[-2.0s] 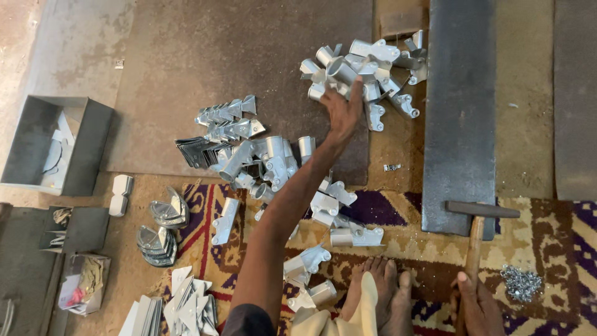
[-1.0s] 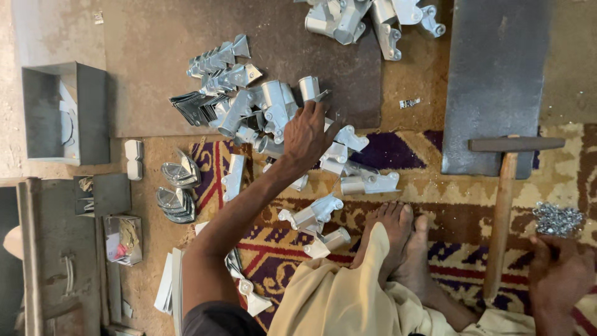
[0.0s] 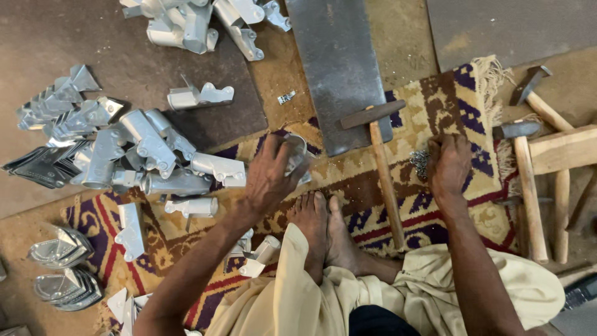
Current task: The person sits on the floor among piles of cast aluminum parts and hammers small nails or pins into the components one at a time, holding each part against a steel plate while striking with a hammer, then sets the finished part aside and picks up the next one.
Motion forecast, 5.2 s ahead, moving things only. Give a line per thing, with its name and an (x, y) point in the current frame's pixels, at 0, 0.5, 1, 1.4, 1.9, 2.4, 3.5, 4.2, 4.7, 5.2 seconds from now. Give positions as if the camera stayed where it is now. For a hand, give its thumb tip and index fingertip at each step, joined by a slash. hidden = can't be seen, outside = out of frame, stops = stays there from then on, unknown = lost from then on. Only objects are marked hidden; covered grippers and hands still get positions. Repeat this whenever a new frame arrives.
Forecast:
wooden-handled cross-peen hammer: (379, 149) (379, 149) (379, 149) (405, 159) (417, 174) (410, 165) (384, 161) (379, 145) stops
silver tubular metal bracket: (296, 157) (289, 153) (288, 139) (321, 129) (321, 133) (320, 133) (320, 132) (272, 117) (278, 119) (280, 119)
left hand: (309, 168)/(297, 139) (304, 164)/(285, 136) (277, 140)/(279, 137) (306, 129)/(314, 135) (312, 131)/(310, 130) (314, 132)/(311, 129) (315, 132)/(310, 128) (259, 119)/(268, 116) (266, 121)/(275, 120) (270, 121)/(274, 120)
right hand: (434, 142)/(436, 138) (385, 147)/(412, 121) (369, 179)/(400, 159) (406, 193)/(400, 209) (417, 209)/(407, 217) (410, 201)/(410, 203) (395, 192)/(395, 195) (431, 143)/(434, 139) (425, 141)/(430, 134) (359, 138)/(364, 114)

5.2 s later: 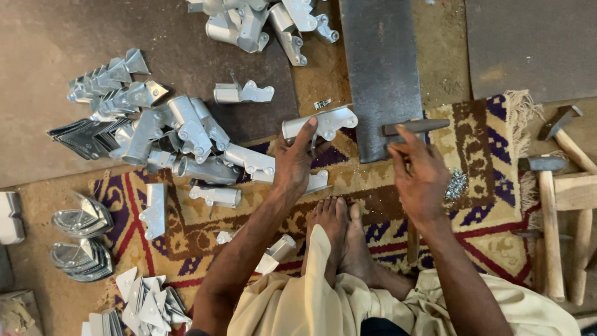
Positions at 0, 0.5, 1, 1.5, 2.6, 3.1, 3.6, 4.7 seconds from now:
wooden-handled cross-peen hammer: (413, 149) (413, 149) (424, 176) (410, 177) (410, 170) (407, 162) (407, 162) (424, 175)
silver tubular metal bracket: (321, 123) (338, 120) (371, 127) (373, 130) (357, 123) (310, 151) (329, 142) (360, 143)
left hand: (311, 124)/(313, 124) (314, 125)/(322, 126) (348, 131)/(349, 135) (358, 134)/(350, 138) (335, 125)/(336, 127) (286, 115)/(299, 121) (323, 124)/(325, 124) (358, 127)/(351, 135)
right hand: (392, 151)/(402, 129) (397, 189)/(425, 175) (427, 205)/(417, 221) (415, 206)/(417, 209) (412, 198)/(401, 218) (461, 168)/(466, 167) (471, 180)/(475, 177) (425, 209)/(419, 225)

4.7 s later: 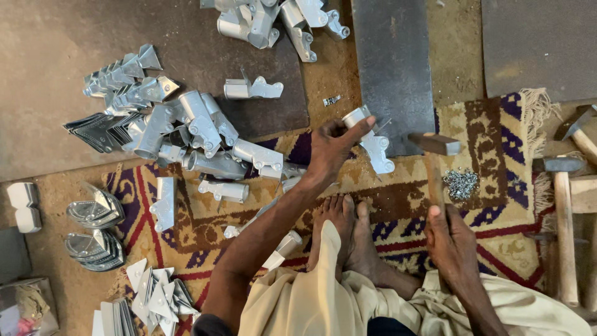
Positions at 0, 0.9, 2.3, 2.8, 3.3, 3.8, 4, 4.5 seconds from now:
wooden-handled cross-peen hammer: (434, 175) (416, 167) (419, 158) (422, 153) (422, 153) (422, 153) (421, 156) (432, 176)
silver tubular metal bracket: (369, 140) (371, 138) (359, 123) (330, 131) (334, 122) (338, 115) (354, 117) (367, 119)
left hand: (368, 124)/(360, 132) (378, 123)/(364, 131) (347, 107)/(347, 108) (305, 106)/(319, 108) (324, 117)/(327, 110) (332, 115)/(333, 110) (350, 116)/(345, 112) (364, 119)/(351, 110)
right hand: (434, 209)/(427, 225) (426, 209)/(425, 217) (418, 190)/(407, 210) (463, 167)/(466, 164) (468, 168)/(492, 158) (386, 170)/(437, 130) (407, 186)/(427, 178) (437, 212)/(427, 228)

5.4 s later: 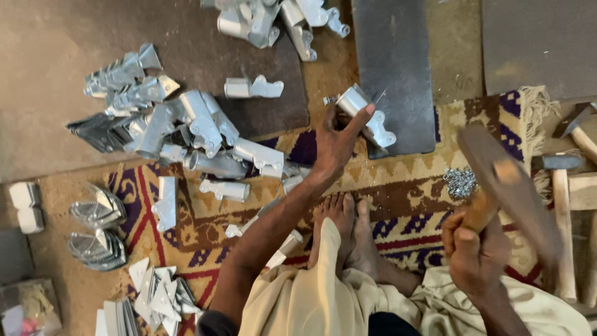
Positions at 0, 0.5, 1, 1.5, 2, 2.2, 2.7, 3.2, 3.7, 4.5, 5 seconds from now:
wooden-handled cross-peen hammer: (490, 196) (417, 157) (417, 151) (418, 158) (418, 158) (418, 158) (418, 158) (418, 158) (418, 158) (444, 169) (452, 191)
silver tubular metal bracket: (367, 116) (315, 107) outside (231, 24) (231, 24) (231, 24) (201, 62) (208, 6) (224, 19) stops
silver tubular metal bracket: (254, 89) (254, 89) (254, 89) (254, 89) (289, 103) (294, 110) (238, 79) (240, 28) (298, 103) (363, 130) (366, 135)
left hand: (368, 111)/(357, 112) (311, 99)/(308, 91) outside/(235, 5) (241, 52)/(219, 28) (300, 106)/(293, 88) (306, 126)/(295, 92) (231, 56)/(227, 60) outside (284, 95)/(297, 94) (351, 127)/(353, 128) (360, 133)/(353, 131)
right hand: (466, 222)/(450, 222) (415, 180)/(407, 197) (413, 176)/(407, 191) (448, 191)/(454, 194) (479, 192)/(486, 188) (457, 177)/(461, 173) (456, 187)/(459, 187) (466, 195)/(473, 195) (402, 145)/(429, 117) (442, 202)/(431, 216) (442, 208)/(433, 215)

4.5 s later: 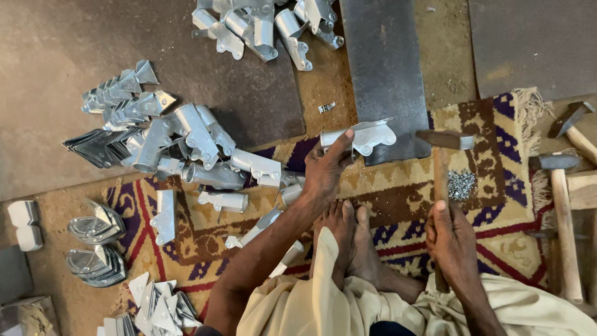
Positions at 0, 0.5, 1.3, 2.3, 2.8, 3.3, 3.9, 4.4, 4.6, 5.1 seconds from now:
wooden-handled cross-peen hammer: (440, 173) (449, 194) (418, 175) (417, 158) (417, 158) (417, 158) (441, 178) (444, 191) (414, 172) (430, 180)
silver tubular metal bracket: (359, 137) (362, 141) (357, 137) (333, 128) (327, 126) (337, 122) (377, 128) (379, 131) stops
left hand: (347, 135)/(349, 135) (355, 140)/(349, 138) (352, 135)/(347, 133) (319, 131)/(322, 128) (318, 129)/(322, 130) (312, 129)/(320, 125) (354, 133)/(353, 134) (363, 136)/(356, 136) stops
right hand: (441, 205)/(430, 220) (441, 212)/(433, 219) (432, 205)/(437, 217) (466, 167)/(473, 165) (474, 171)/(493, 163) (383, 165)/(434, 133) (439, 211)/(432, 227) (438, 216)/(429, 222) (427, 208)/(423, 223) (432, 210)/(428, 220)

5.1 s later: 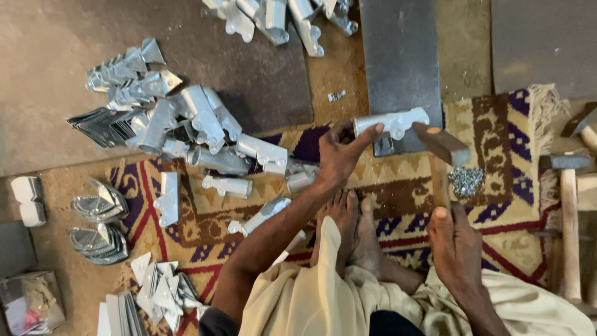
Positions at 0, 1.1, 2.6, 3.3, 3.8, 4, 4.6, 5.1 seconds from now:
wooden-handled cross-peen hammer: (439, 175) (438, 167) (426, 153) (426, 153) (426, 153) (426, 153) (445, 179) (427, 175)
silver tubular metal bracket: (392, 123) (392, 123) (328, 136) (340, 130) (356, 132) (364, 134) (378, 132) (379, 133)
left hand: (376, 128)/(367, 130) (377, 130)/(368, 129) (303, 103)/(320, 103) (340, 112)/(336, 114) (353, 112)/(347, 118) (363, 114)/(357, 122) (380, 112)/(366, 119) (383, 113)/(365, 122)
right hand: (439, 205)/(433, 215) (438, 199)/(442, 203) (486, 174)/(491, 169) (479, 187)/(515, 173) (390, 164)/(440, 130) (418, 185)/(439, 177) (445, 217)/(433, 227) (429, 206)/(428, 216)

